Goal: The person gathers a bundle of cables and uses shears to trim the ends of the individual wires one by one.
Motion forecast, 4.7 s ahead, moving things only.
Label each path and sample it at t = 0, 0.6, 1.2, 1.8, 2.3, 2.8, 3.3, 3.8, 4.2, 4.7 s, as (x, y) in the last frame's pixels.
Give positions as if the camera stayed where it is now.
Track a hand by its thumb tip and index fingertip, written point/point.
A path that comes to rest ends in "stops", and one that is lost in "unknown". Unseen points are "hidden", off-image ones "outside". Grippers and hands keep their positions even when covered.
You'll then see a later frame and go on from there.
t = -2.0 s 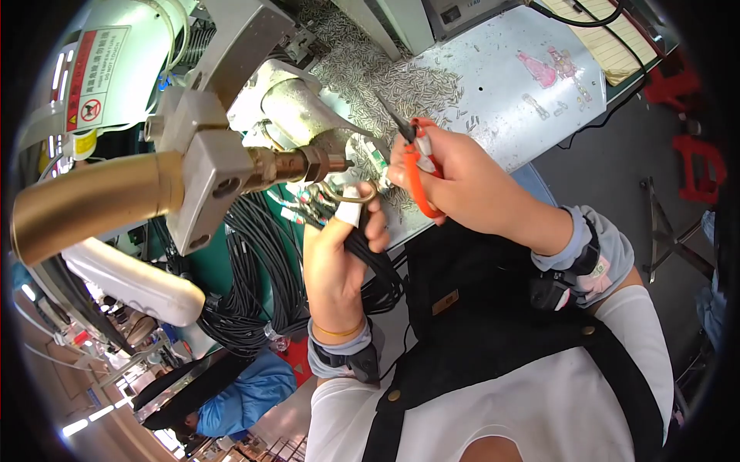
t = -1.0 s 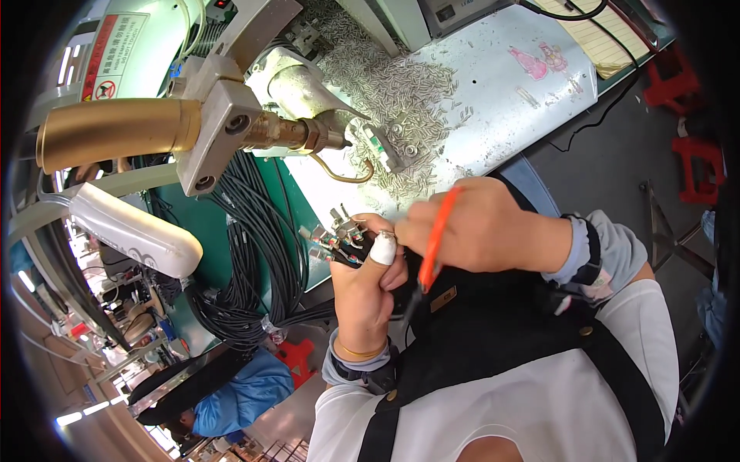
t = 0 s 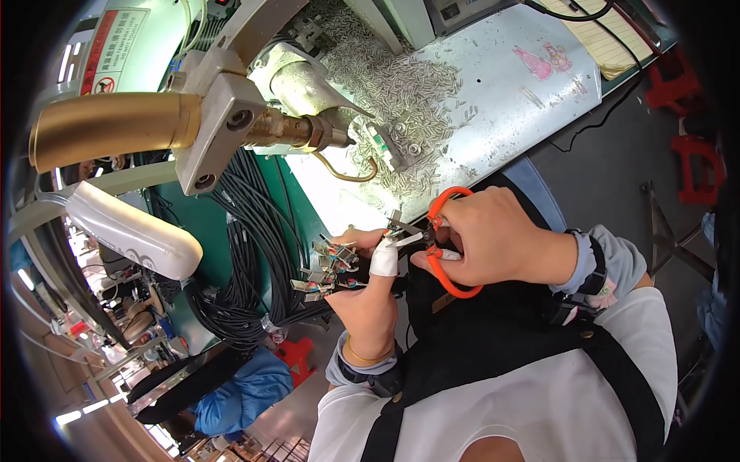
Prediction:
orange-handled shears: (431, 238) (436, 156) (395, 118) (432, 135) (431, 188) (450, 267) (443, 259) (442, 213) (442, 208) (427, 234)
bundle of black cables with connectors: (349, 269) (337, 191) (345, 192) (336, 220) (371, 260) (356, 248) (380, 284) (380, 295) (360, 273) (348, 268)
left hand: (383, 243)/(368, 237) (363, 176)/(362, 167) (360, 174)/(362, 159) (373, 204)/(371, 187) (413, 243)/(405, 226) (396, 245)/(390, 232) (408, 245)/(392, 238) (416, 254)/(393, 237) (403, 245)/(379, 233) (393, 242)/(376, 233)
right hand: (427, 260)/(449, 231) (419, 186)/(434, 191) (401, 145)/(407, 147) (412, 160)/(421, 163) (418, 203)/(450, 214) (430, 229)/(417, 219) (438, 233)/(424, 228) (446, 233)/(433, 222) (435, 232)/(428, 223) (426, 252)/(455, 235)

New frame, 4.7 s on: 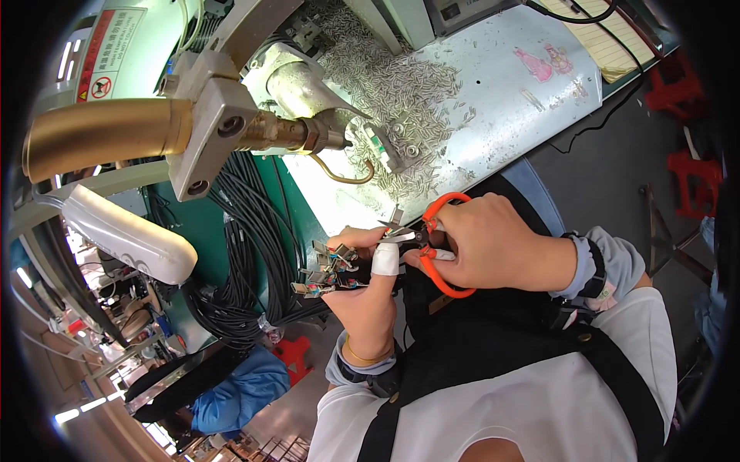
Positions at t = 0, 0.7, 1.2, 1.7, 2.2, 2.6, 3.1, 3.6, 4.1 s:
orange-handled shears: (424, 237) (394, 110) (390, 121) (439, 160) (438, 230) (422, 194) (442, 276) (442, 229) (431, 242)
bundle of black cables with connectors: (345, 270) (330, 181) (343, 187) (336, 233) (376, 258) (396, 294) (352, 250) (385, 291) (344, 275)
left hand: (390, 245)/(373, 235) (357, 165)/(357, 157) (355, 169)/(357, 159) (376, 209)/(373, 195) (420, 261)/(413, 240) (400, 246)/(397, 241) (395, 247)/(390, 241) (407, 246)/(393, 240) (385, 248)/(372, 242)
right hand: (422, 255)/(452, 237) (396, 144)/(402, 147) (392, 145)/(411, 145) (410, 181)/(421, 173) (411, 222)/(429, 215) (406, 236)/(435, 260) (428, 239)/(412, 227) (434, 231)/(427, 221) (426, 258)/(454, 239)

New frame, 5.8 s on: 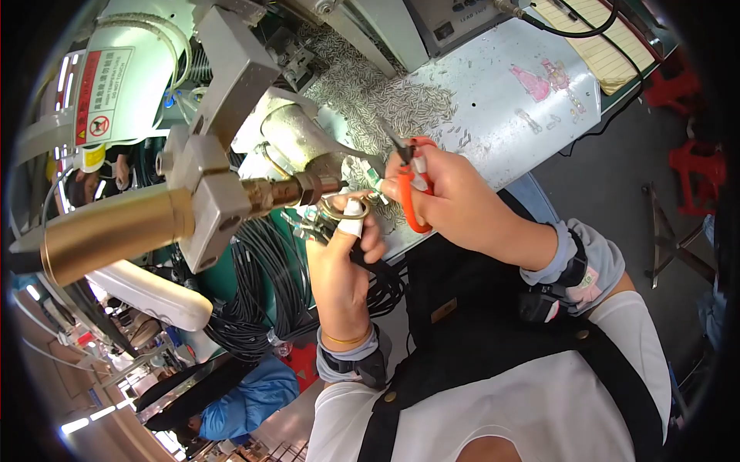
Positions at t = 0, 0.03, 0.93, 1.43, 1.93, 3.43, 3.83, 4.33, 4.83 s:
orange-handled shears: (408, 162) (414, 165) (439, 303) (443, 258) (428, 266) (392, 139) (421, 221) (419, 216) (433, 305)
bundle of black cables with connectors: (326, 229) (330, 235) (353, 278) (378, 307) (347, 304) (330, 211) (352, 266) (362, 295) (361, 271)
left hand: (359, 206)/(361, 195) (361, 210)/(362, 200) (395, 268)/(382, 254) (404, 272)/(390, 265) (388, 274)/(370, 269) (354, 202)/(360, 185) (381, 244)/(377, 224) (394, 267)/(380, 266) (394, 271)/(382, 257)
right hand: (396, 189)/(402, 181) (398, 194)/(404, 186) (425, 257)/(417, 252) (426, 269)/(423, 261) (420, 289)/(445, 264) (384, 176)/(394, 177) (404, 227)/(412, 213) (394, 244)/(423, 275) (415, 262)/(413, 255)

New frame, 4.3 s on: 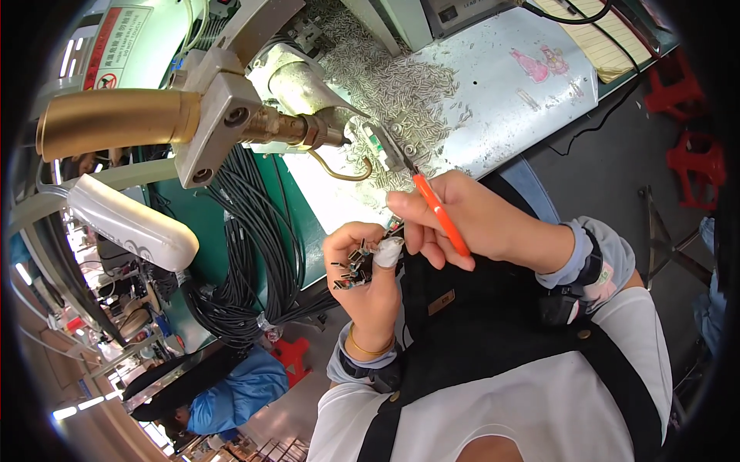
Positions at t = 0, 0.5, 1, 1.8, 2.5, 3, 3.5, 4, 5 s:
orange-handled shears: (421, 182) (433, 278) (422, 266) (425, 234) (391, 109) (389, 111) (426, 184) (418, 199) (441, 276)
bundle of black cables with connectors: (360, 266) (359, 242) (360, 254) (348, 261) (331, 176) (336, 181) (345, 233) (351, 260) (361, 257)
left hand: (393, 239)/(379, 236) (393, 243)/(380, 228) (400, 240)/(387, 227) (382, 237)/(371, 227) (358, 164)/(359, 155) (355, 170)/(359, 155) (378, 211)/(378, 203) (386, 244)/(369, 230) (403, 247)/(393, 231)
right hand: (395, 209)/(423, 245) (415, 232)/(413, 226) (424, 228)/(415, 218) (418, 256)/(454, 237) (389, 139)/(402, 146) (393, 142)/(399, 144) (411, 174)/(425, 167) (406, 238)/(412, 240) (438, 230)/(423, 227)

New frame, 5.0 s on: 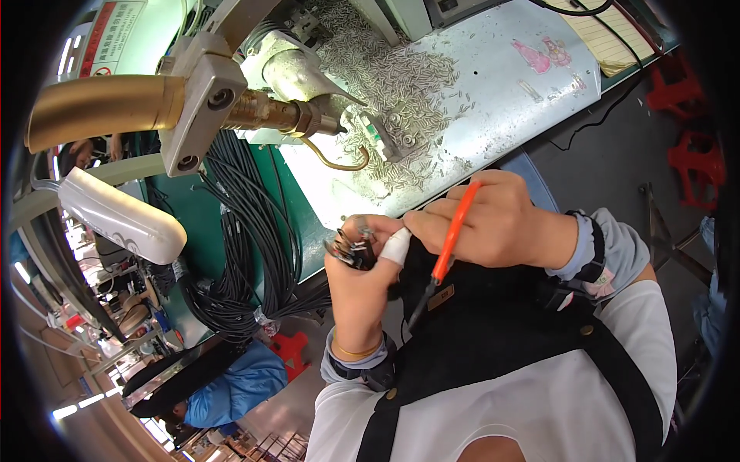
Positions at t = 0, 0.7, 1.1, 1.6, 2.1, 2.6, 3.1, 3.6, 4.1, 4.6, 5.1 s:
orange-handled shears: (439, 270) (428, 229) (423, 218) (387, 99) (387, 106) (431, 154) (434, 198) (444, 267) (446, 271) (450, 202) (417, 227)
bundle of black cables with connectors: (357, 251) (340, 270) (336, 235) (324, 169) (331, 172) (334, 224) (378, 260) (361, 246) (353, 255) (359, 270) (344, 270)
left hand: (401, 240)/(390, 224) (377, 236)/(362, 230) (371, 213)/(362, 207) (352, 158)/(354, 148) (350, 158)/(355, 147) (366, 197)/(367, 185) (424, 252)/(420, 238) (395, 245)/(389, 225) (401, 244)/(390, 223) (392, 237)/(376, 229) (381, 232)/(367, 228)
right hand: (436, 223)/(420, 220) (418, 254)/(444, 228) (411, 238)/(444, 234) (388, 130)/(393, 135) (388, 136)/(398, 135) (398, 177)/(407, 173) (415, 202)/(429, 194) (426, 231)/(412, 222) (433, 222)/(420, 219) (413, 238)/(430, 226) (414, 246)/(447, 232)

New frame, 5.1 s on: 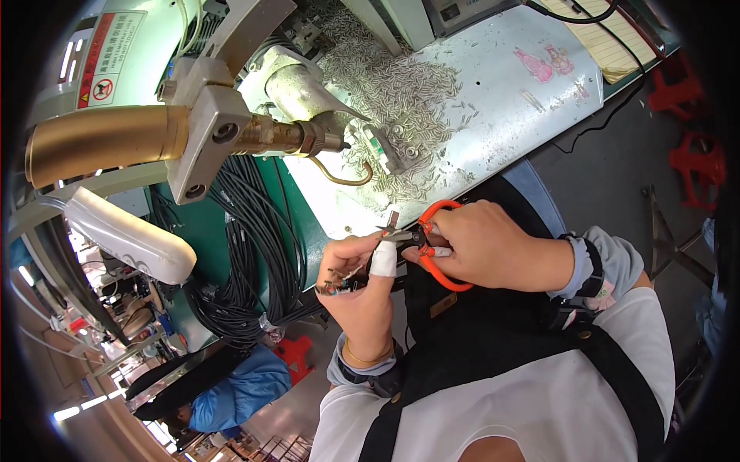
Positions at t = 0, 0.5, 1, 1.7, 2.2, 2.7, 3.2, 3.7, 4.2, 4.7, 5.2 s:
orange-handled shears: (421, 237) (396, 110) (385, 123) (485, 151) (402, 250) (437, 193) (445, 287) (444, 225) (447, 223) (430, 227) (392, 111)
bundle of black cables with connectors: (349, 281) (330, 181) (336, 186) (323, 254) (360, 260) (369, 283) (359, 267) (390, 284) (350, 283) (345, 250) (328, 181)
left hand: (385, 243)/(372, 239) (359, 164)/(360, 160) (352, 172)/(355, 164) (320, 214)/(337, 205) (363, 222)/(384, 208) (406, 253)/(398, 235) (398, 256)/(390, 237) (407, 249)/(398, 239) (390, 250)/(375, 242) (382, 226)/(372, 216) (354, 166)/(356, 156)
right hand: (418, 256)/(450, 242) (399, 147)/(410, 149) (391, 148)/(403, 148) (426, 172)/(436, 175) (406, 257)/(406, 239) (415, 226)/(429, 230) (442, 239)/(419, 232) (419, 232)/(426, 227) (417, 250)/(436, 238) (416, 251)/(448, 247) (392, 143)/(404, 148)

